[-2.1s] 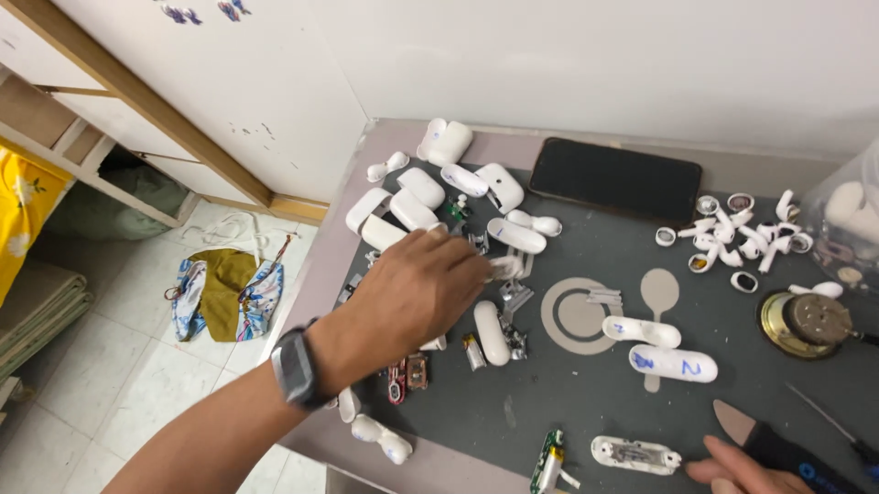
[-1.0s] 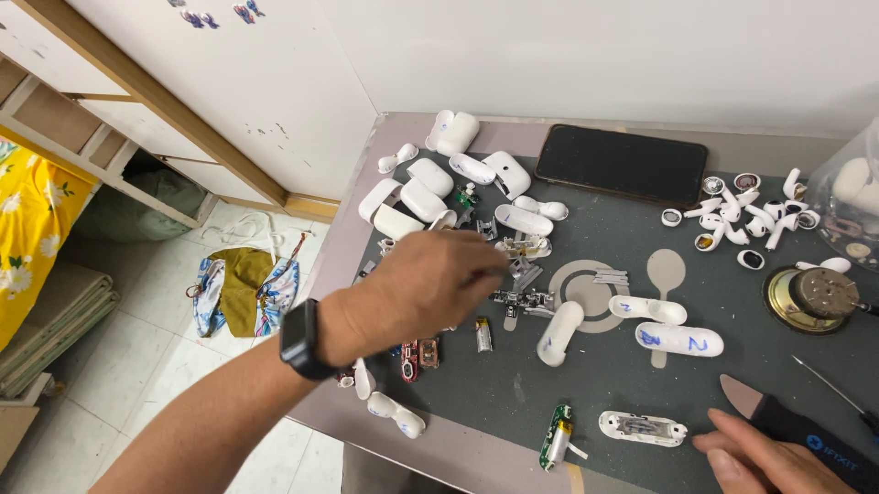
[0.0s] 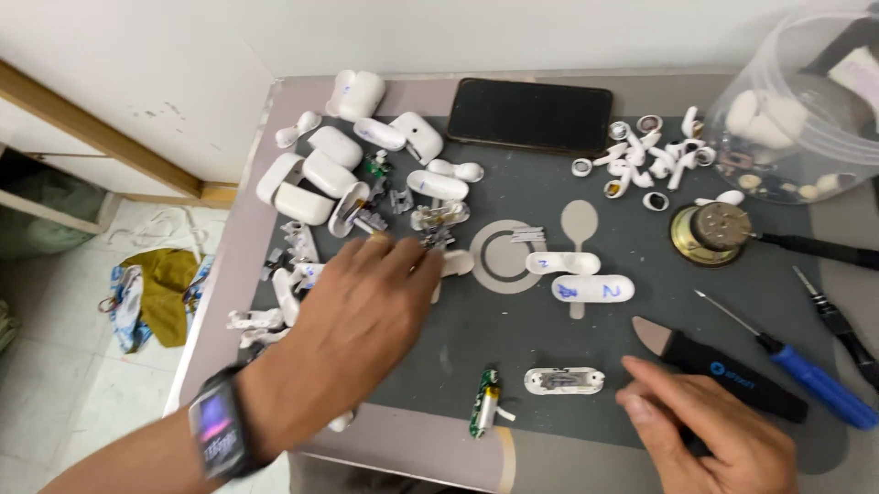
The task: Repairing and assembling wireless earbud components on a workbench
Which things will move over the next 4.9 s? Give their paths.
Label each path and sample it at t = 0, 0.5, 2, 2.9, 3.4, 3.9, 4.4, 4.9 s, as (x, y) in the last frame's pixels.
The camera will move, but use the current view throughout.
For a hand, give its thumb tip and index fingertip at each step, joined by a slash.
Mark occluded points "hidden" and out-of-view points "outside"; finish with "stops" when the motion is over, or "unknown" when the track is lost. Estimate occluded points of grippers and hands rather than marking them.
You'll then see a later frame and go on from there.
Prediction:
green circuit board with battery: (486, 401) (489, 399) (508, 415) (577, 385) (575, 385) (573, 387) (568, 393) (562, 396)
white inner case housing: (563, 380) (563, 380) (563, 380) (578, 395) (577, 394) (574, 397) (569, 403) (566, 387)
left hand: (409, 280)/(423, 287) (509, 418)/(483, 381) (493, 433)/(497, 424) (556, 400)/(572, 386) (560, 406)/(561, 380) (554, 406)/(560, 382) (544, 425)/(554, 390) (542, 426)/(551, 393)
right hand: (636, 389)/(630, 356) (615, 397)/(612, 380) (609, 399)/(611, 370) (604, 400)/(601, 364) (606, 397)/(600, 364) (599, 400)/(591, 356) (603, 404)/(592, 370) (600, 399)/(590, 376)

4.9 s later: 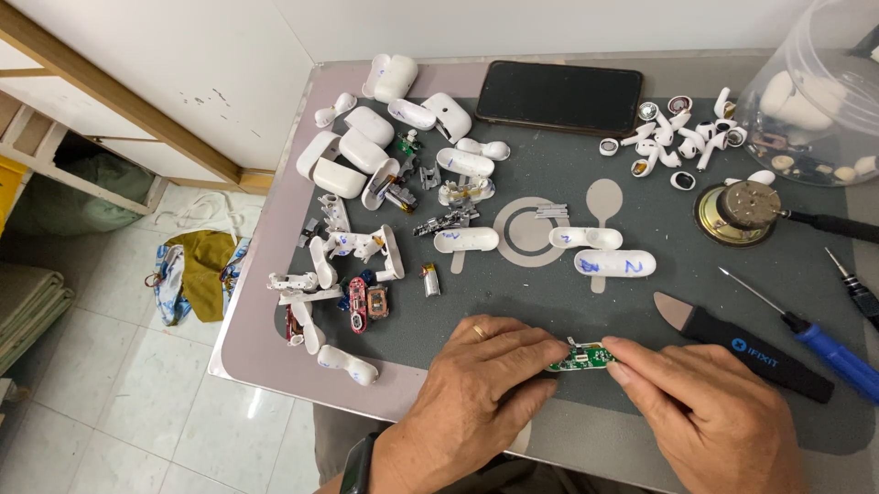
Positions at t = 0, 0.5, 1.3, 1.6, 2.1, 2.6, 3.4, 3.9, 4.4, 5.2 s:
green circuit board with battery: (580, 358) (591, 353) (601, 358) (604, 359) (597, 358) (604, 351) (602, 339) (609, 353) (607, 352) (611, 344)
white inner case housing: (584, 350) (590, 346) (598, 351) (600, 352) (593, 351) (599, 345) (606, 330) (605, 344) (603, 344) (612, 336)
black precision screwdriver: (858, 292) (858, 292) (858, 292) (858, 292) (858, 292) outside outside outside outside (876, 306)
left hand: (558, 383)/(569, 351) (570, 362)/(567, 351) (592, 367)/(598, 364) (596, 363)/(597, 366) (591, 362)/(592, 366) (606, 362)/(600, 359) (592, 357)/(599, 319) (597, 361)/(598, 356) (594, 347)/(595, 352) (599, 360)/(602, 326)
right hand: (618, 364)/(609, 341) (616, 367)/(621, 343) outside outside outside outside unknown

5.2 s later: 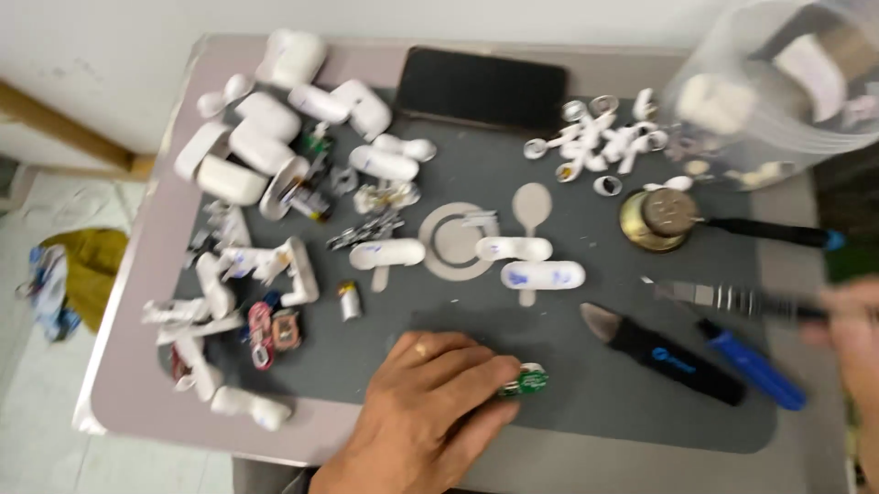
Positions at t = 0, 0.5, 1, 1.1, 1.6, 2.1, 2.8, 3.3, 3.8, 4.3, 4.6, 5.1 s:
green circuit board with battery: (526, 383) (525, 386) (525, 385) (525, 385) (525, 385) (525, 386) (525, 389) (523, 394) (516, 401) stops
black precision screwdriver: (755, 302) (671, 406) (655, 409) (656, 407) (633, 419) (641, 407) (554, 416) hidden hidden hidden hidden hidden
left hand: (515, 401)/(517, 363) (510, 405)/(517, 382) (510, 403)/(517, 381) (510, 404)/(517, 382) (510, 406)/(517, 384) (510, 404)/(516, 384) (509, 407)/(515, 381) (505, 412)/(511, 384) stops
right hand: (833, 313)/(818, 300) (670, 415)/(722, 339) (641, 410)/(666, 365) (640, 411)/(634, 384) (628, 426)/(671, 417) (635, 420)/(625, 390) (569, 408)/(553, 384) (540, 427)/(541, 401) (541, 422)/(510, 385) (541, 432)/(506, 401) (516, 418)/(512, 394) (515, 420)/(503, 387)

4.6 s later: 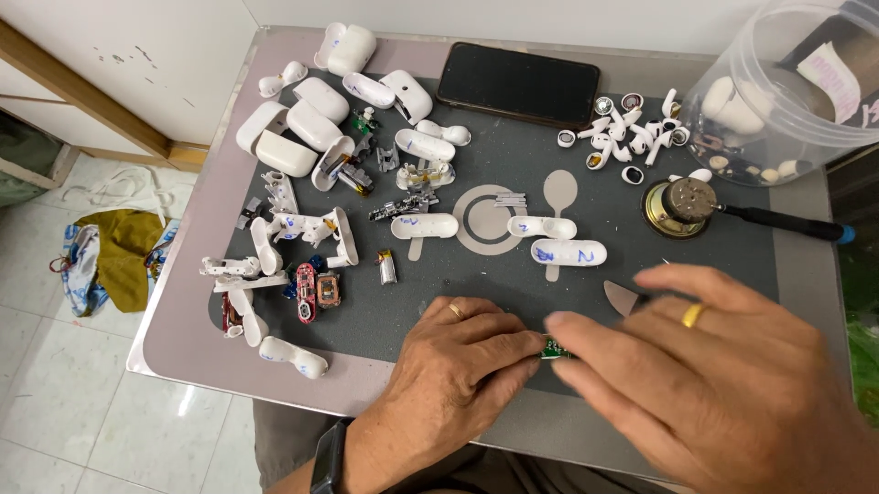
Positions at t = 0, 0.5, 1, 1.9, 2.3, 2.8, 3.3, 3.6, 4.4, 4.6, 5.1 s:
green circuit board with battery: (554, 349) (548, 352) (546, 354) (546, 347) (548, 348) (529, 325) (544, 327) (543, 330) (544, 333) (542, 333) (540, 345)
left hand: (539, 362)/(545, 341) (539, 363)/(544, 343) (538, 363)/(542, 342) (527, 382)/(544, 340) (521, 357)/(542, 338) (509, 351)/(515, 299) (497, 347)/(520, 315) (501, 350)/(521, 321) (504, 353)/(524, 324) (509, 363)/(524, 328) (508, 367)/(521, 341)
right hand: (561, 357)/(561, 329) (559, 358)/(553, 323) (555, 359)/(545, 326) (565, 356)/(562, 319) (626, 332)/(622, 260) (556, 351)/(544, 356) (571, 351)/(556, 352) (571, 355)/(558, 356) (569, 358)/(555, 354) (569, 362)/(558, 353) (561, 362)/(566, 327)

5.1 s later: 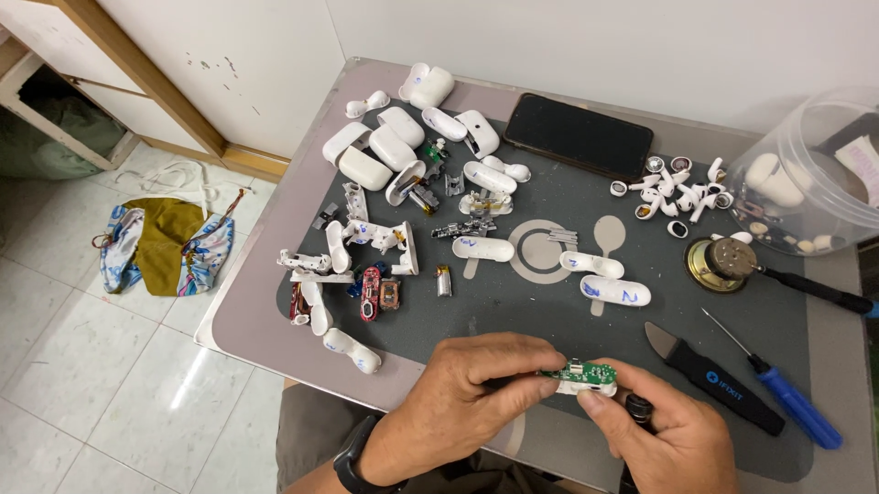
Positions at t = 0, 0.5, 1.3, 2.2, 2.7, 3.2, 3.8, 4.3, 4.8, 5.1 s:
green circuit board with battery: (578, 372) (577, 374) (573, 362) (577, 355) (573, 358) (561, 364) stops
white inner case housing: (581, 387) (581, 389) (577, 373) (578, 348) (573, 347) (560, 353) (548, 357) stops
black precision screwdriver: (637, 409) (647, 423) hidden (637, 352) (641, 361) stops
white contoured lid insert: (592, 265) (592, 265) (592, 265) (592, 265) (592, 265) (592, 265) (592, 265) (597, 266) (551, 182) (521, 180)
left hand: (556, 384)/(567, 363) (556, 387)/(567, 363) (570, 374)/(571, 340) (561, 358)/(575, 331) (569, 361)/(553, 342) (566, 376)/(535, 366) (551, 276)/(546, 262) (567, 262)/(555, 268) (541, 209)/(538, 200) (485, 204)/(521, 128)

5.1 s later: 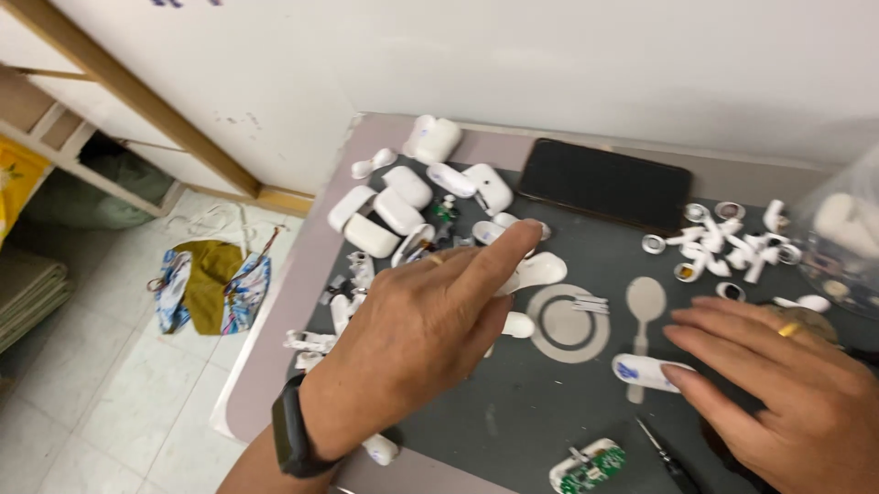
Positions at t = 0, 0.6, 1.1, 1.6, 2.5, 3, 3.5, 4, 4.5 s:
white case lid marked 3: (511, 325) (511, 325) (511, 325) (511, 325) (511, 325) (511, 325) (511, 325) (512, 323) (582, 333)
white contoured lid insert: (532, 272) (524, 274) (583, 344) (572, 349) (616, 395) (642, 396) (658, 345) (630, 325) (637, 324)
left hand: (493, 296)/(524, 225) (492, 299)/(515, 262) (553, 360)/(570, 346) (557, 354)/(538, 332) (605, 397)/(615, 390) (634, 422)/(631, 395) (482, 307)/(493, 278) (496, 331)/(488, 338) (791, 394)/(787, 400)
right hand: (668, 368)/(670, 332) (662, 352)/(663, 332) (686, 350)/(678, 334) (690, 362)/(689, 340) (696, 369)/(695, 344) (647, 406)/(644, 372) (668, 358)/(661, 312) (651, 348)/(641, 306) (766, 361)/(717, 319)

